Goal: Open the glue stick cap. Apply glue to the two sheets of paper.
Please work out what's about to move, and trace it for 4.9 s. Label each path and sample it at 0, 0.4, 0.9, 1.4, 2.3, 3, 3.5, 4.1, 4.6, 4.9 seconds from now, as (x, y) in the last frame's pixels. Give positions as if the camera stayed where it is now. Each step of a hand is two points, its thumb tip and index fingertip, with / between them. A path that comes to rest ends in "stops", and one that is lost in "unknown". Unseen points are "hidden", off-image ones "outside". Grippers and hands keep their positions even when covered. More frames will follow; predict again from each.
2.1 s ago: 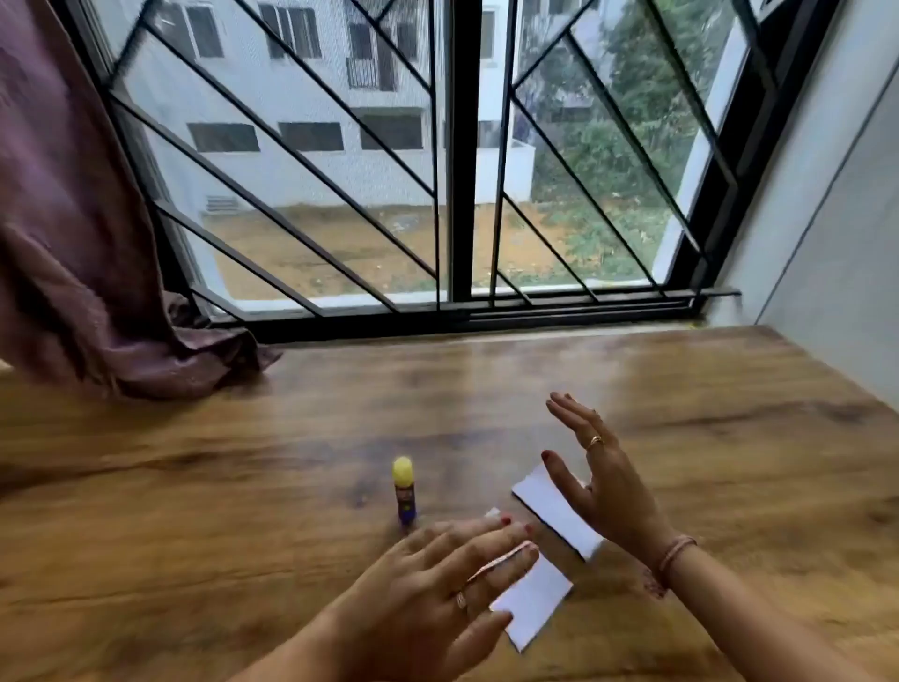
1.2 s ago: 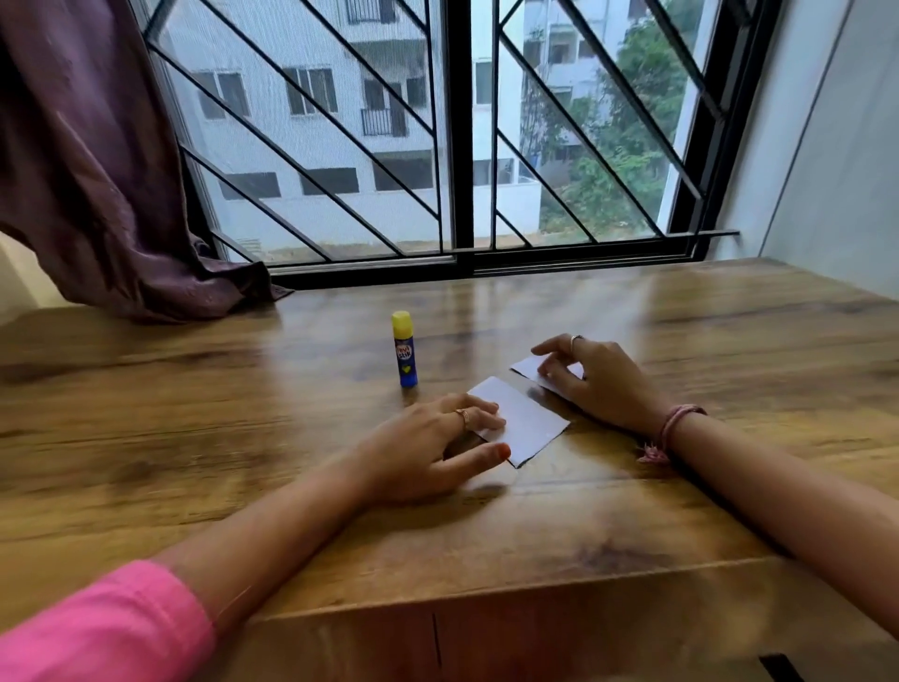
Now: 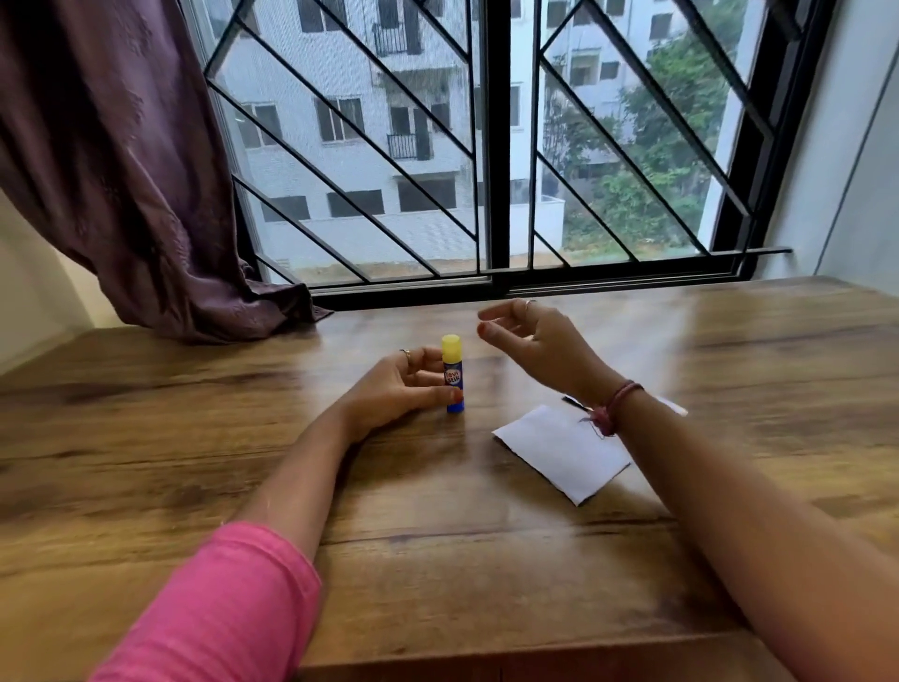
blue glue stick: (454, 385) (456, 383) (458, 378) (461, 379) (457, 365) (387, 326) (413, 320) (500, 342) stops
yellow glue stick cap: (451, 347) (457, 343) (465, 342) (473, 342) (484, 341) (465, 380) (465, 397) stops
left hand: (453, 398)/(457, 365) (469, 396)/(462, 377) (470, 385)/(464, 370) (476, 389)/(468, 374) (465, 376)/(469, 359) (400, 323)/(391, 317) (424, 320)/(413, 312) (507, 343)/(501, 337) stops
right hand: (481, 326)/(481, 318) (448, 347)/(454, 332) (465, 346)/(454, 328) (465, 347)/(469, 335) (480, 342)/(479, 331) (461, 386)/(459, 368) (481, 347)/(492, 325) (493, 387)/(521, 360) (518, 367)/(504, 374) (508, 379)/(507, 361)

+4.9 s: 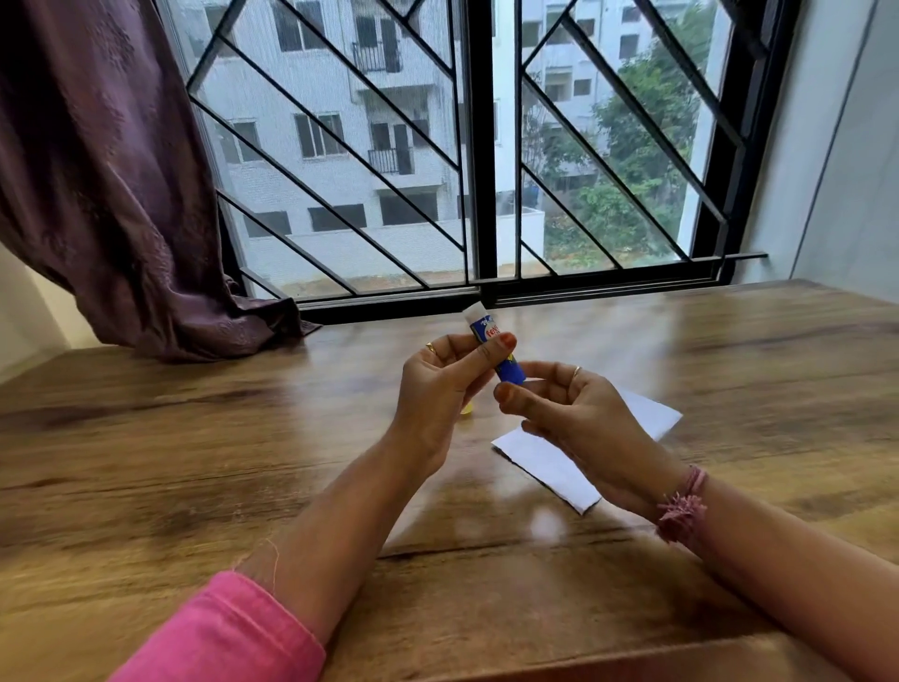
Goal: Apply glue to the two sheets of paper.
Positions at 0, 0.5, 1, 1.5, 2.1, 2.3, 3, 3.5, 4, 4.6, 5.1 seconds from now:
blue glue stick: (496, 347) (495, 348) (498, 347) (498, 347) (499, 345) (497, 346) (496, 345) (496, 346) (504, 352) (519, 358) (571, 354)
left hand: (504, 347)/(502, 343) (506, 349)/(501, 345) (508, 349)/(502, 345) (510, 347)/(503, 347) (513, 350)/(505, 348) (515, 350)/(507, 348) (514, 351)/(506, 347) (512, 356)/(503, 348) (519, 362)/(508, 351) (521, 363)/(528, 357) (521, 414)/(503, 392)
right hand: (510, 387)/(506, 370) (526, 364)/(487, 384) (526, 358)/(487, 398) (529, 356)/(487, 394) (509, 373)/(495, 383) (518, 365)/(494, 390) (513, 368)/(482, 389) (513, 378)/(495, 384) (507, 398)/(499, 376) (540, 347)/(498, 354) (574, 339)/(559, 345)

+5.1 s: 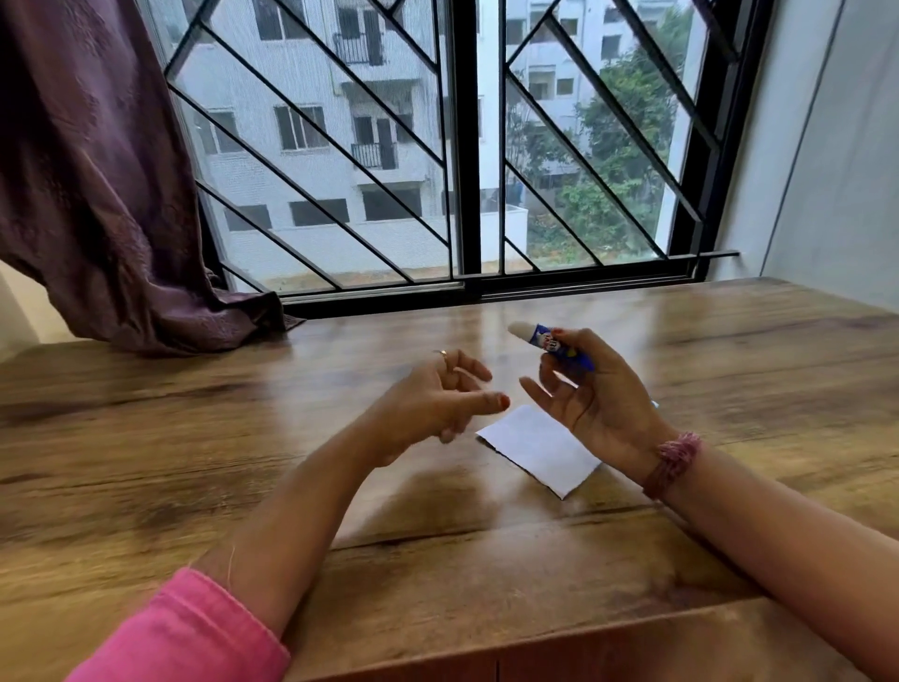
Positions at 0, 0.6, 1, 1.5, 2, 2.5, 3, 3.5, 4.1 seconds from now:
blue glue stick: (553, 346) (543, 392) (553, 423) (535, 407) (527, 442) (529, 446) (530, 441) (532, 436) (536, 426)
small white paper sheet: (545, 447) (529, 453) (545, 488) (551, 487) (558, 492) stops
left hand: (505, 404)/(488, 384) (437, 423)/(463, 426) (459, 456)/(488, 443) (462, 463)/(498, 456) (459, 467)/(485, 460) (457, 470)/(479, 462) (456, 499)/(483, 480) (466, 516)/(494, 496) (464, 512)/(490, 496)
right hand: (556, 332)/(542, 337) (527, 373)/(530, 397) (542, 404)/(525, 420) (515, 422)/(506, 416) (505, 460)/(500, 455) (506, 461)/(500, 457) (506, 457)/(501, 453) (506, 452)/(504, 447) (513, 444)/(513, 442)

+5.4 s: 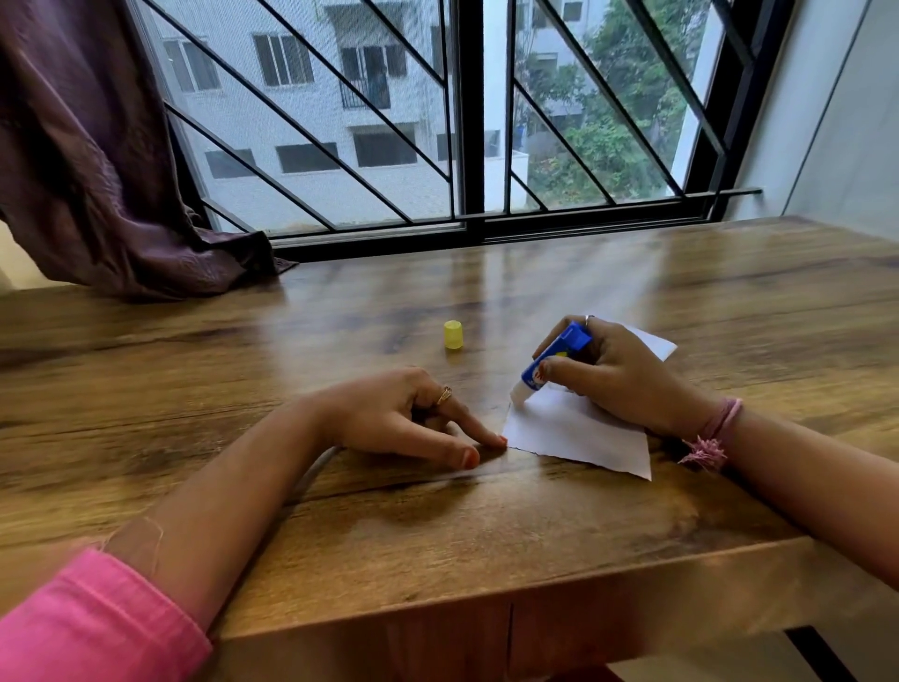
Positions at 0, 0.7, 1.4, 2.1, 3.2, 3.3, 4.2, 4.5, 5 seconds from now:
blue glue stick: (553, 360) (557, 356) (555, 352) (611, 346) (612, 335) (605, 339) (616, 356) stops
small white paper sheet: (579, 429) (579, 429) (579, 429) (581, 432) (551, 425) stops
left hand: (476, 453)/(503, 440) (477, 452)/(503, 440) (476, 452)/(503, 440) (472, 449)/(500, 438) (514, 420)/(521, 396) (506, 419)/(521, 397) (515, 417)/(521, 400) stops
right hand: (532, 369)/(539, 367) (537, 360)/(546, 361) (539, 355)/(545, 356) (599, 342)/(589, 349) (603, 337)/(590, 331) (599, 344)/(588, 337) (601, 359)/(607, 362) stops

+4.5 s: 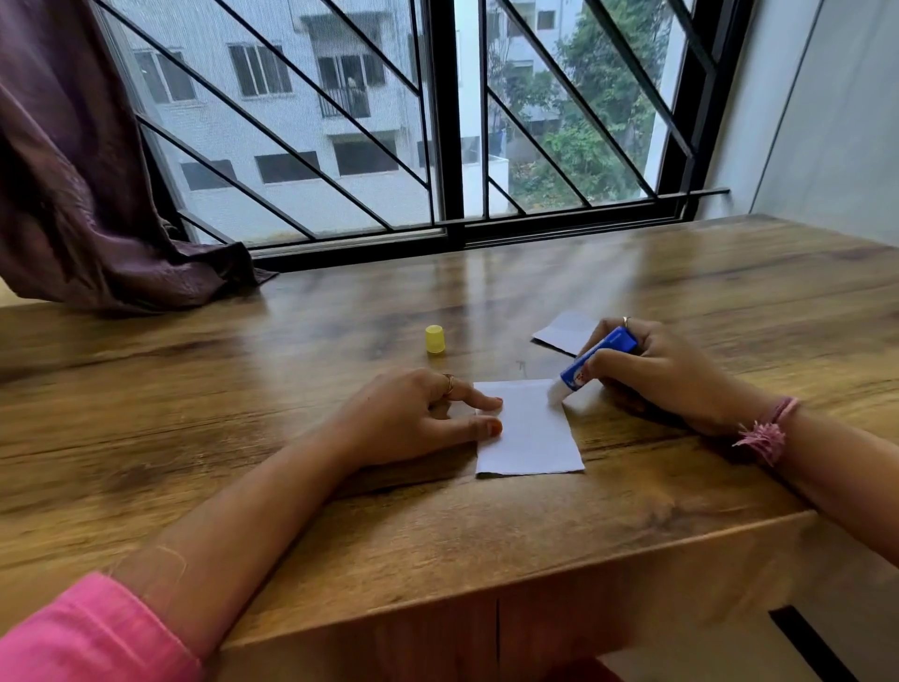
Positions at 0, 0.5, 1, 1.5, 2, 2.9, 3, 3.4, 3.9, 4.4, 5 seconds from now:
blue glue stick: (594, 361) (595, 355) (601, 372) (604, 387) (603, 388) (610, 401) (604, 393) (625, 329) (648, 369) (617, 380) (611, 390)
small white paper sheet: (525, 426) (525, 426) (525, 426) (525, 426) (525, 426) (525, 426) (525, 426) (527, 424) (513, 408) stops
left hand: (497, 419)/(502, 401) (497, 418)/(502, 401) (497, 419)/(502, 402) (498, 418)/(504, 401) (498, 418)/(504, 401) (498, 419)/(502, 402) (497, 419)/(503, 402) (500, 416)/(497, 403) (501, 396)/(482, 375) (504, 405)/(499, 385) (503, 405)/(499, 383)
right hand: (579, 362)/(585, 366) (579, 362)/(588, 365) (591, 377)/(592, 381) (592, 392)/(588, 393) (590, 400)/(592, 401) (596, 415)/(592, 407) (597, 405)/(591, 402) (615, 327)/(610, 341) (627, 372)/(624, 364) (596, 379)/(607, 378) (582, 393)/(610, 396)

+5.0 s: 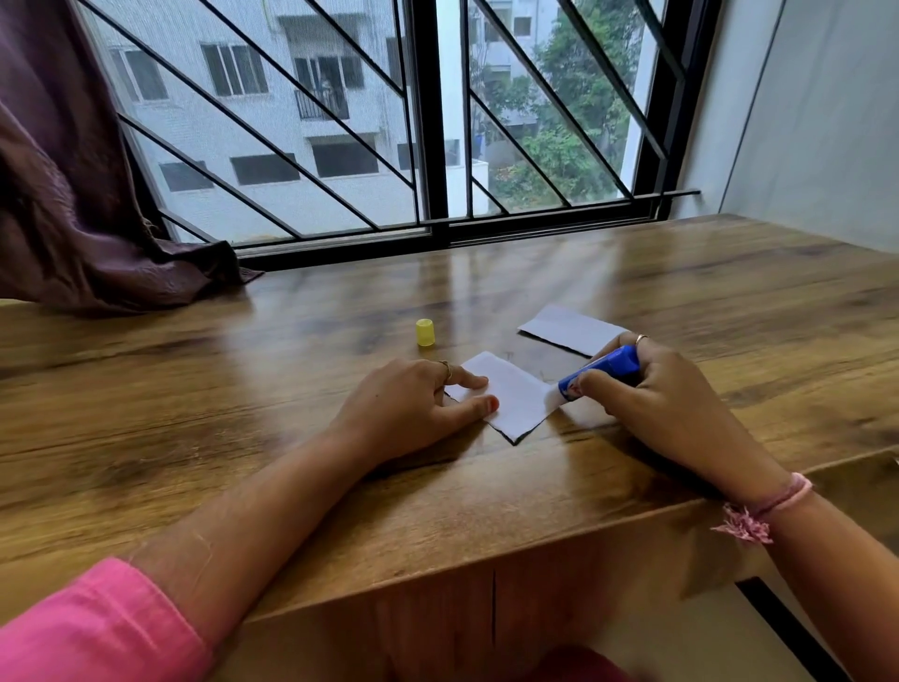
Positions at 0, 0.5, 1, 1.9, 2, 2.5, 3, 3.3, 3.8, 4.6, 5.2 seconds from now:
blue glue stick: (596, 374) (585, 383) (581, 384) (559, 405) (564, 408) (562, 408) (571, 396) (587, 376) (614, 350) stops
left hand: (494, 391)/(489, 373) (497, 391)/(489, 375) (496, 391)/(489, 374) (496, 392)/(491, 374) (495, 392)/(490, 373) (497, 392)/(490, 372) (495, 391)/(489, 372) (495, 393)/(486, 377) (471, 355)/(472, 358) (487, 371)/(506, 372) (466, 387)/(503, 403)
right hand: (569, 378)/(594, 381) (560, 388)/(577, 383) (556, 388)/(571, 386) (547, 418)/(547, 403) (549, 423)/(550, 406) (553, 421)/(548, 404) (557, 411)/(557, 398) (569, 385)/(575, 374) (599, 350)/(605, 346) stops

